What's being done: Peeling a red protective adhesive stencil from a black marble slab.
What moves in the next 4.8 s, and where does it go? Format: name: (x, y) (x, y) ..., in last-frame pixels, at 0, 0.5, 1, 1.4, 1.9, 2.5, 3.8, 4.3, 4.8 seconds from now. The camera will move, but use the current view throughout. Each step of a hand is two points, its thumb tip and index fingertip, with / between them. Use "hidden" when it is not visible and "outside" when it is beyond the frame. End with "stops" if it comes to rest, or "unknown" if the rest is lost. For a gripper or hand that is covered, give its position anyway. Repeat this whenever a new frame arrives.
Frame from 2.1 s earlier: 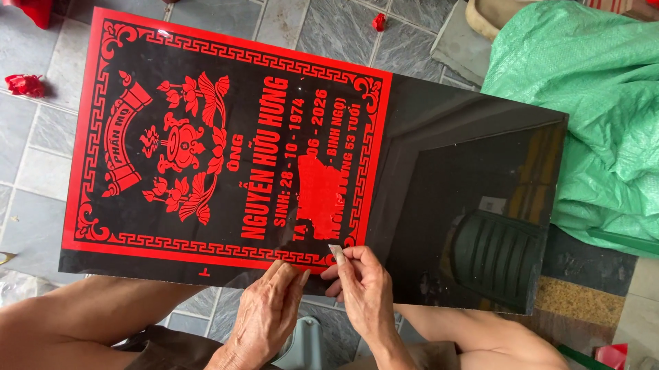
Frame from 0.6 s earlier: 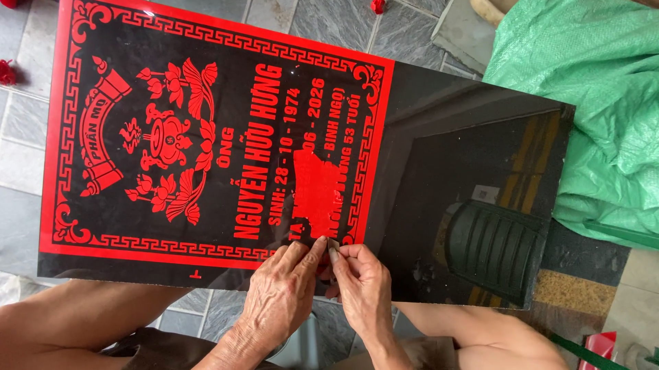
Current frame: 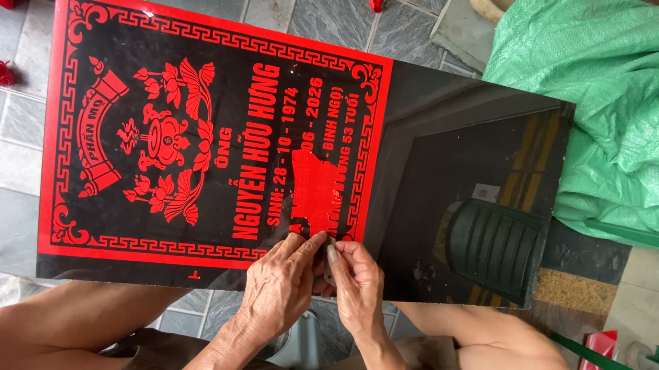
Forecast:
small metal blade: (332, 244) (333, 246) (325, 242) (327, 241) (326, 231) (347, 241) stops
red adhesive stencil scrap: (314, 190) (314, 190) (314, 190) (314, 190) (307, 185) (313, 188) (311, 178) stops
left hand: (307, 263)/(319, 228) (300, 267)/(304, 240) (306, 271)/(311, 230) (307, 273)/(311, 228) (300, 246)/(307, 220) (314, 230)/(315, 227) (310, 209)/(306, 212) (313, 203)/(307, 206) (308, 199)/(301, 206)
right hand: (333, 251)/(326, 250) (333, 251)/(328, 253) (327, 249)/(320, 251) (335, 247)/(326, 246) (333, 233)/(325, 234) (351, 245)/(345, 246) stops

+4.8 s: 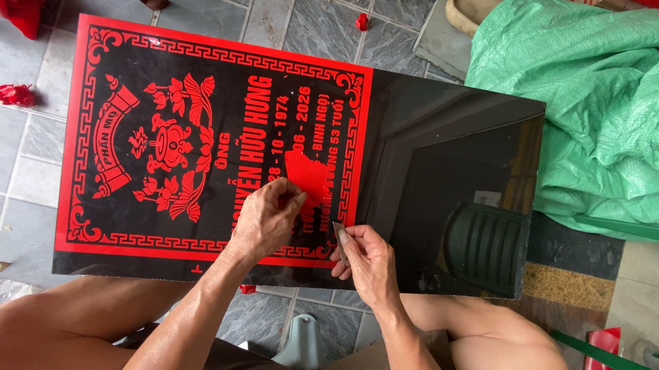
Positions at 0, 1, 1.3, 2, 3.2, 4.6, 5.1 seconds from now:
small metal blade: (339, 231) (340, 232) (338, 233) (338, 232) (339, 231) (354, 229) (355, 228)
left hand: (304, 194)/(299, 201) (311, 208)/(306, 208) (305, 204)/(301, 205) (300, 199)/(295, 205) (298, 190)/(294, 199) (289, 182)/(292, 197) (289, 181)/(292, 196)
right hand: (343, 234)/(336, 237) (343, 235)/(337, 237) (342, 235)/(336, 239) (342, 234)/(336, 238) (344, 233)/(336, 237) (361, 231)/(353, 234) (362, 231)/(354, 235)

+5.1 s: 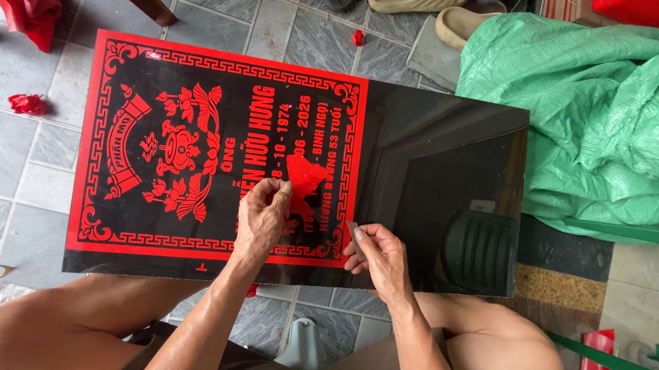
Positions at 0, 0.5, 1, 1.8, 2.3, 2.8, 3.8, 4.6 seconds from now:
black marble slab with red lettering: (302, 175) (305, 175) (302, 176) (297, 174) (293, 173) (293, 171) (289, 176) (287, 175)
small metal blade: (352, 229) (364, 238) (334, 226) (337, 225) (334, 224) (336, 225) (320, 225) (320, 221)
left hand: (288, 183)/(291, 198) (291, 195)/(286, 195) (306, 226)/(305, 221) (296, 246)/(297, 209) (296, 239)/(307, 204) (310, 253)/(305, 220) (301, 224)/(299, 218) (300, 212)/(298, 209)
right hand: (359, 232)/(351, 236) (369, 241)/(362, 241) (335, 227)/(332, 230) (323, 225)/(319, 235) (320, 224)/(316, 237) (324, 227)/(317, 226) (322, 228)/(317, 235) (320, 221)/(317, 231)

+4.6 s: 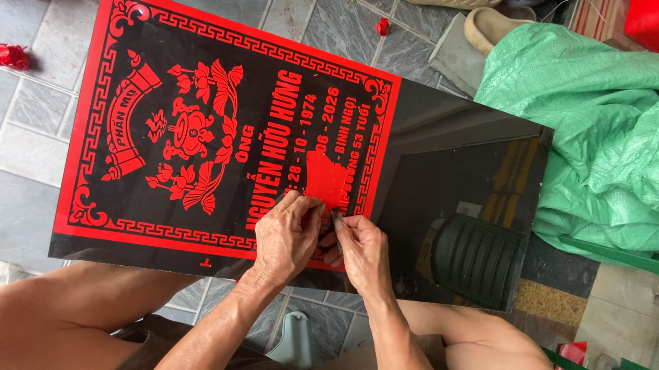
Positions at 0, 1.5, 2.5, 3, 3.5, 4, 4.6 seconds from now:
small metal blade: (336, 218) (339, 210) (340, 214) (364, 204) (366, 203) (364, 204) (346, 181)
red adhesive stencil scrap: (325, 181) (327, 175) (328, 171) (331, 173) (328, 168) stops
left hand: (320, 208)/(317, 204) (329, 200)/(327, 197) (320, 181)/(312, 186) (341, 196)/(321, 188) (325, 181)/(320, 186) (322, 174)/(317, 182) (336, 184)/(328, 161)
right hand: (336, 217)/(331, 227) (343, 216)/(335, 221) (343, 215)/(336, 220) (368, 207)/(358, 209) (368, 206)/(359, 209) (367, 205)/(357, 209) (349, 182)/(339, 193)

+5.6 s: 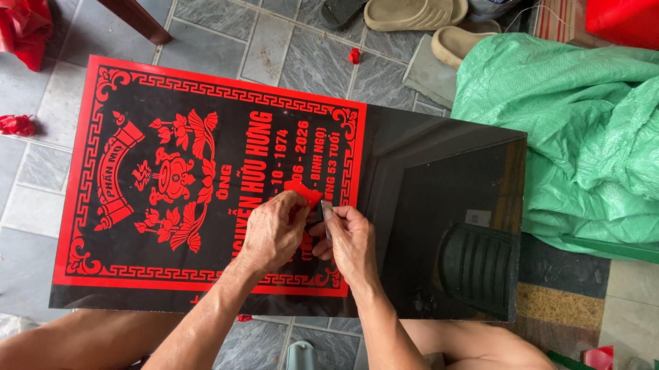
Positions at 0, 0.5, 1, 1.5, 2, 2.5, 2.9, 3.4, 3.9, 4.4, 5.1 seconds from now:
small metal blade: (326, 210) (327, 209) (327, 208) (336, 201) (350, 199) stops
red adhesive stencil scrap: (302, 193) (299, 195) (301, 197) (314, 203) (306, 197) (298, 195) (299, 201) (298, 209) (292, 211) (285, 214) (280, 213)
left hand: (306, 208)/(302, 208) (296, 209)/(292, 216) (293, 205)/(283, 206) (323, 223)/(304, 202) (317, 209)/(302, 203) (304, 200)/(297, 207) (299, 201)/(297, 209) (295, 202)/(293, 210) (282, 202)/(282, 210) (272, 201)/(275, 212) (265, 204)/(269, 214)
right hand: (327, 209)/(321, 217) (327, 208)/(321, 215) (329, 208)/(323, 215) (340, 202)/(332, 210) (353, 201)/(342, 207) stops

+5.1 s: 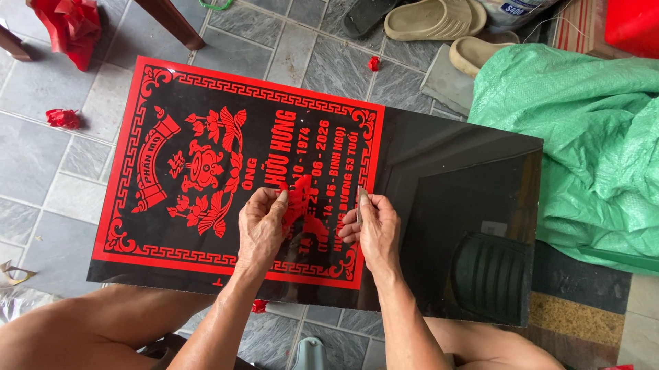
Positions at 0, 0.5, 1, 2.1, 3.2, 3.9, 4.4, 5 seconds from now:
black marble slab with red lettering: (320, 195) (321, 195) (320, 194) (283, 200) (285, 192) (277, 193) (268, 199) (278, 201)
small metal blade: (361, 194) (362, 195) (361, 196) hidden (272, 208) hidden hidden (311, 256)
red adhesive stencil scrap: (298, 201) (293, 198) (290, 194) (236, 322) (262, 316) (264, 313) hidden hidden
left hand: (284, 192)/(287, 202) (281, 185)/(282, 196) (279, 190)/(275, 200) (243, 323)/(246, 311) (267, 312)/(274, 312) (275, 308)/(261, 319) unknown
right hand: (365, 195)/(354, 202) (366, 195)/(356, 202) (365, 195)/(355, 202) (301, 240)/(302, 235) (279, 210)/(284, 208) (257, 205)/(260, 203) (246, 255)/(253, 256) (312, 264)/(316, 262)

